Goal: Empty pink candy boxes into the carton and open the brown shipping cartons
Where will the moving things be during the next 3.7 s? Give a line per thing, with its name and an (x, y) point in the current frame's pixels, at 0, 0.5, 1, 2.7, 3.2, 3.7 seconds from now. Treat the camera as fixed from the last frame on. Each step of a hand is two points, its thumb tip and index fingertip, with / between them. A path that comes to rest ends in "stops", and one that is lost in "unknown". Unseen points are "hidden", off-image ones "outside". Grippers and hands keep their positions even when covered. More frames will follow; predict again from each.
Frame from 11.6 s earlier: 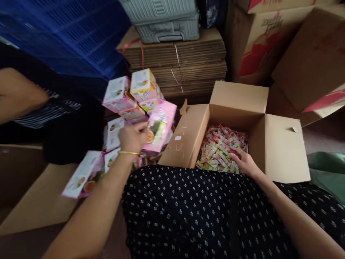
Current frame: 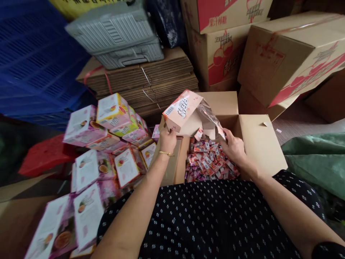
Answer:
orange candy box: (190, 114) (200, 131) (185, 146) hidden hidden hidden
orange candy box: (129, 167) (129, 167) (129, 167) (129, 167) (134, 152) (140, 135)
left hand: (176, 128)/(179, 126) (203, 149)/(207, 143) unknown
right hand: (222, 140)/(222, 130) (216, 148)/(218, 146) (217, 155)/(215, 153) unknown

